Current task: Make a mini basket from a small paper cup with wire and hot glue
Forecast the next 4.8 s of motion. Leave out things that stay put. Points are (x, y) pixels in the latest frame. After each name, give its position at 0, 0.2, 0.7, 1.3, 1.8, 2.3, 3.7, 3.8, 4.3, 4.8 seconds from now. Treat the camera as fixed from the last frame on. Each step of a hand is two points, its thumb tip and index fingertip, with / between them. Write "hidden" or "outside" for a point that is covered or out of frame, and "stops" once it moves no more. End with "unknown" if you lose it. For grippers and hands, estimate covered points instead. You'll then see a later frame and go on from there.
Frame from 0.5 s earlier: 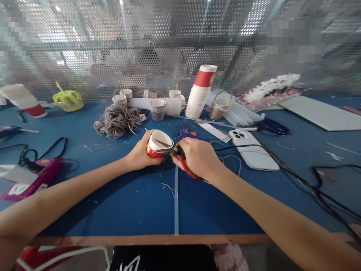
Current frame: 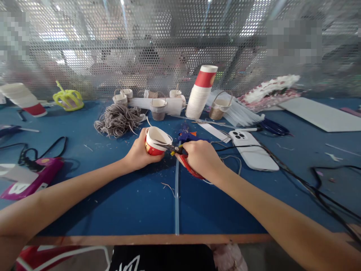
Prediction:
left hand: (163, 155)/(155, 133) (162, 155)/(156, 134) (162, 155)/(155, 134) (162, 156)/(157, 135) (161, 154)/(153, 133) (162, 156)/(156, 135) (160, 151)/(149, 128) (159, 150)/(148, 128) (160, 152)/(151, 130) (161, 152)/(151, 129)
right hand: (178, 153)/(184, 155) (176, 153)/(183, 155) (176, 153)/(184, 155) (173, 155)/(181, 153) (176, 154)/(183, 157) (172, 156)/(180, 155) (173, 155)/(182, 158) (172, 155)/(182, 159) stops

